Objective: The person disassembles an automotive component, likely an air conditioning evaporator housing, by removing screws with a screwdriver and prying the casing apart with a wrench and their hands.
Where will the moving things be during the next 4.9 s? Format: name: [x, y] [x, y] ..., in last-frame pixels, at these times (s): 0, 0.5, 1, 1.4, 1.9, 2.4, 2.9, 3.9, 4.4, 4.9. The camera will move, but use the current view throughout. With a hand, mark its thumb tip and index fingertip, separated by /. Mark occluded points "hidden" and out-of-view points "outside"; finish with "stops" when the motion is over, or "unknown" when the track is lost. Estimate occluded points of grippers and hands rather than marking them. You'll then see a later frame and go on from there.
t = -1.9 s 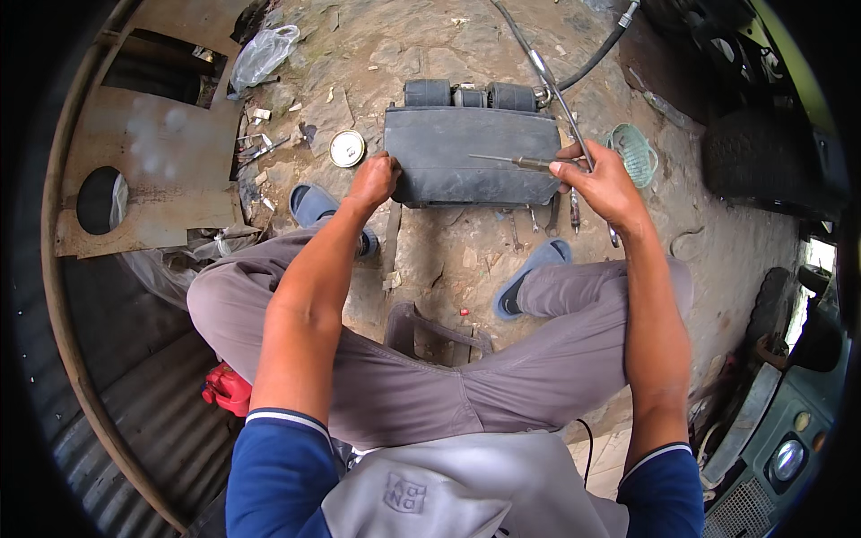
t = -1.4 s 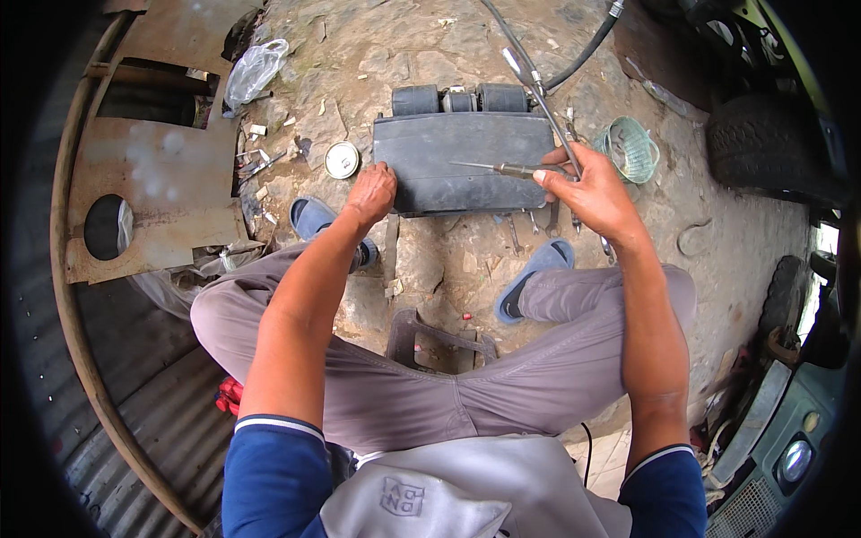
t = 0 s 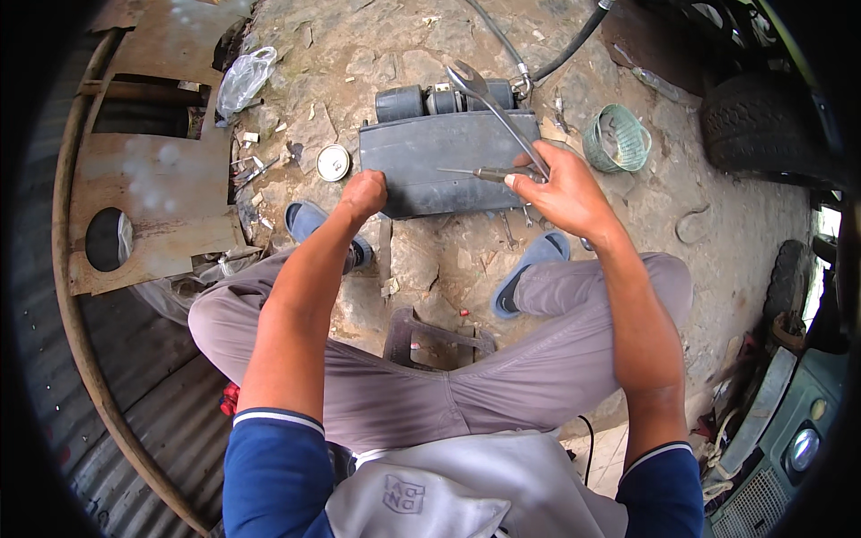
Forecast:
long metal-handled screwdriver: [484, 174] [479, 176] [480, 173] [479, 173] [476, 176] [480, 176] [474, 174] [426, 162] [368, 183] [407, 192]
long steel wrench: [515, 133] [510, 136] [512, 133] [514, 133] [507, 134] [508, 136] [502, 134] [500, 162] [542, 145] [567, 187]
left hand: [376, 187]/[377, 191] [377, 192]/[375, 196] [379, 189]/[378, 194] [377, 187]/[377, 192] [375, 192]/[375, 195] [381, 189]/[384, 191] [376, 190]/[375, 190] [373, 165]/[385, 169] [307, 153]/[318, 151] [348, 146]/[363, 147]
right hand: [512, 180]/[526, 170] [508, 181]/[521, 172] [510, 179]/[521, 170] [510, 180]/[521, 171] [504, 179]/[517, 169] [505, 181]/[516, 171] [502, 177]/[512, 168] [467, 171]/[468, 168] [541, 149]/[557, 156] [562, 160]/[569, 166]

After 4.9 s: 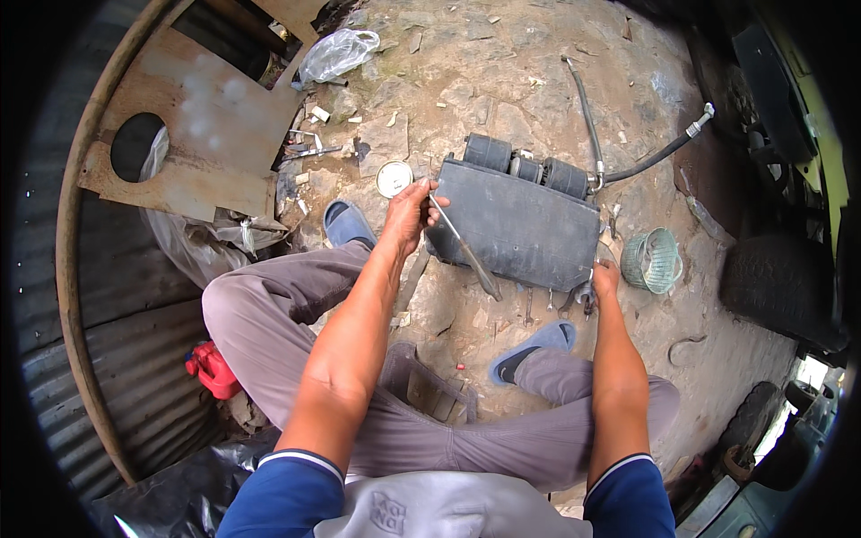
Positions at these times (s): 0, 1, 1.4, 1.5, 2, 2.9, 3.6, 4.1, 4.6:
long metal-handled screwdriver: [464, 246] [501, 257] [494, 273] [492, 278] [484, 285] [466, 285] [471, 290] [484, 286] [489, 289]
left hand: [428, 179]/[438, 185] [478, 216]/[488, 210] [458, 217]/[470, 218] [442, 213]/[460, 215] [428, 222]/[444, 217] [414, 227]/[423, 228] [417, 225]/[424, 228] stops
right hand: [597, 259]/[600, 267] [513, 260]/[518, 242] [513, 277]/[519, 256] [508, 283]/[514, 261] [503, 289]/[508, 268] [478, 300]/[484, 286] [482, 298]/[485, 297] [495, 294]/[497, 281] [490, 291]/[496, 284]

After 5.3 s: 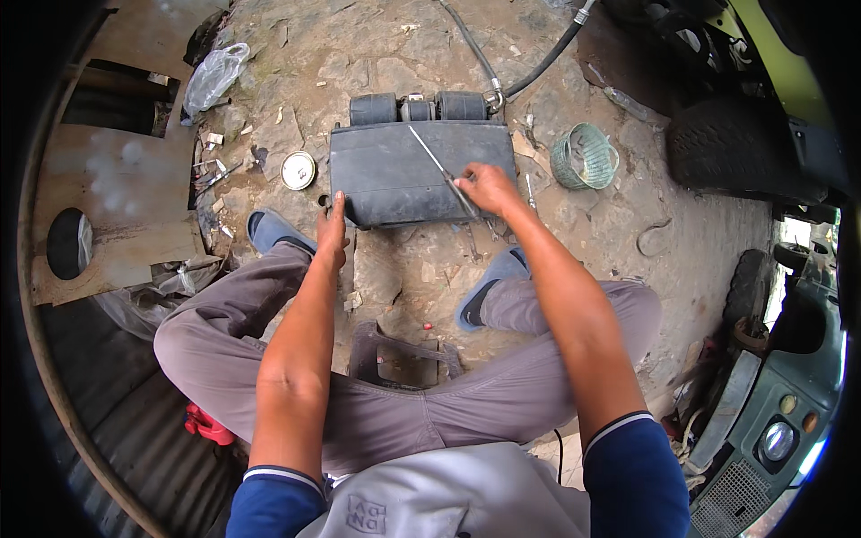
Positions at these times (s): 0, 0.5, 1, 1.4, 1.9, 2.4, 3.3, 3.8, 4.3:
short dark-handled screwdriver: [531, 196] [532, 199] [555, 179] [435, 167] [372, 201] [373, 195] stops
left hand: [340, 192]/[329, 207] [337, 202]/[335, 216] [345, 195]/[344, 210] [341, 202]/[352, 209] stops
right hand: [463, 176]/[472, 175] [527, 206]/[539, 204] [544, 177]/[552, 178] [429, 175]/[435, 156] [374, 208]/[370, 194] [377, 198]/[371, 190] stops

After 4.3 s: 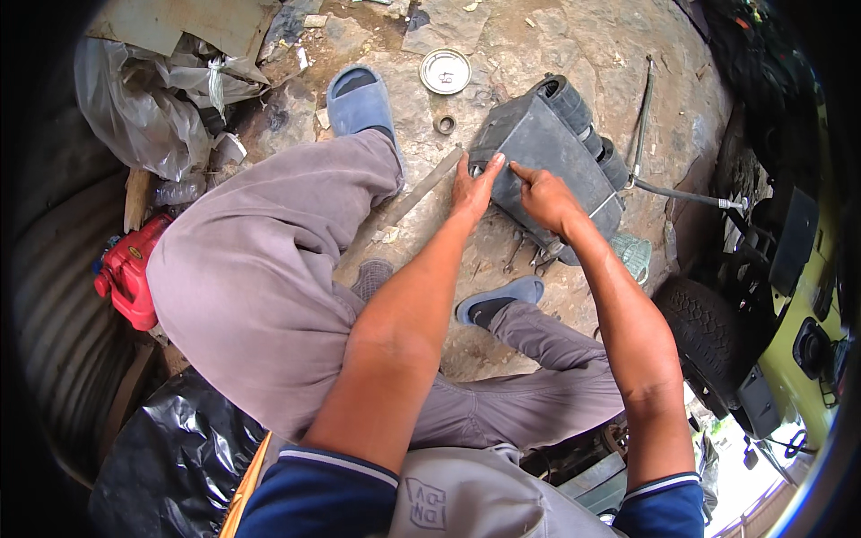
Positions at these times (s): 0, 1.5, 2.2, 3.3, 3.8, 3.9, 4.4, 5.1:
long metal-handled screwdriver: [595, 211] [595, 211] [595, 211] [641, 306] [628, 298] [625, 295] [599, 268] [573, 257]
short dark-handled screwdriver: [521, 176] [571, 276] [565, 254] hidden hidden hidden hidden hidden
left hand: [502, 157]/[461, 156] [492, 155]/[446, 130] [480, 155]/[478, 149] [489, 146]/[478, 142] [468, 120]/[450, 117] [442, 113]/[428, 115] [469, 132]/[442, 135] [505, 138]/[473, 139]
right hand: [526, 185]/[512, 162] [569, 269]/[573, 263] [565, 249]/[571, 248] [641, 313]/[633, 305] [638, 298]/[623, 296] [632, 291]/[620, 290] [602, 255]/[597, 255] [602, 232]/[585, 236]

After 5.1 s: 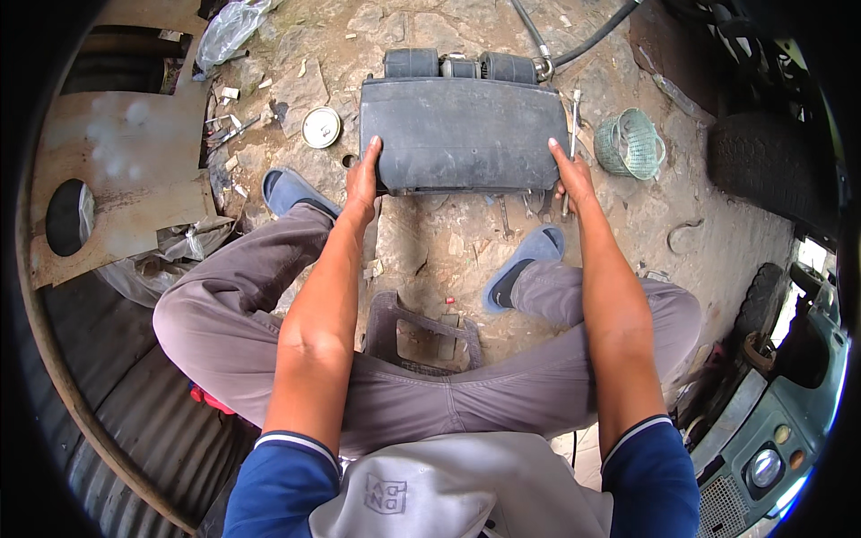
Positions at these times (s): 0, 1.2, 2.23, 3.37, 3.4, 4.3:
black evaporator housing with hoses: [461, 132] [461, 142] [455, 157] stops
left hand: [374, 139]/[379, 154] [359, 141]/[363, 157] [299, 94]/[293, 76] [359, 182]/[356, 174] [359, 182]/[355, 175] [356, 181]/[336, 168]
right hand: [552, 138]/[553, 154] [551, 191]/[548, 188] [532, 532]/[531, 530] [674, 182]/[676, 162] [633, 178]/[635, 158] [548, 192]/[549, 198]

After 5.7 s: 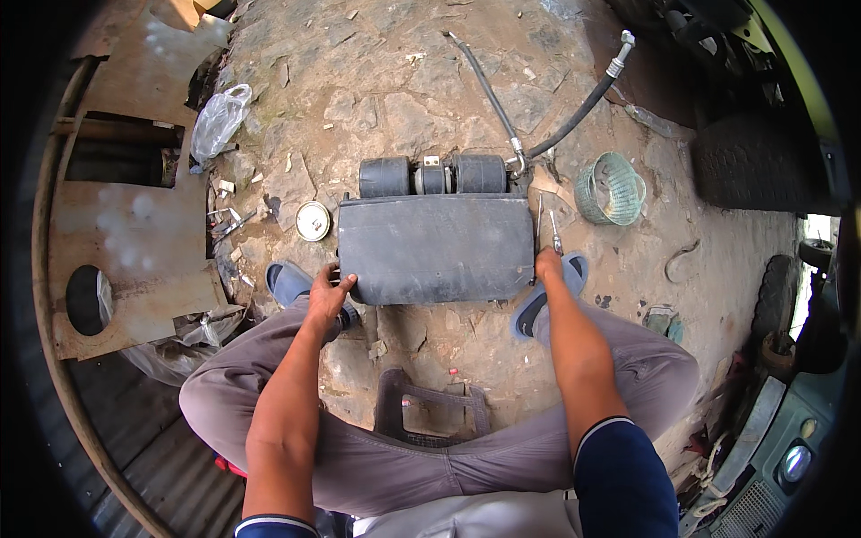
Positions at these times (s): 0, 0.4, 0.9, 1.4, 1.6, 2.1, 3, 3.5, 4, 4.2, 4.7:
black evaporator housing with hoses: [436, 242] [434, 243] [435, 242] [448, 249] [449, 228] [456, 203] [437, 155] [417, 154] [434, 189] [444, 184] [462, 180]
left hand: [353, 276]/[340, 265] [352, 262]/[343, 265] [347, 243]/[356, 243] [342, 215]/[352, 237] [338, 194]/[353, 218] [394, 227]/[368, 154] [306, 137]/[336, 134] [299, 142]/[337, 146] [307, 170]/[343, 179] [358, 125]/[343, 125] [441, 150]/[408, 116]
right hand: [540, 252]/[542, 253] [529, 225]/[520, 233] [523, 225]/[516, 226] [552, 207]/[539, 220] [552, 187]/[540, 206] [559, 157]/[546, 178] [567, 148]/[544, 140] [553, 111]/[521, 122] [542, 136]/[516, 147] [535, 135]/[513, 144] [555, 246]/[556, 243]

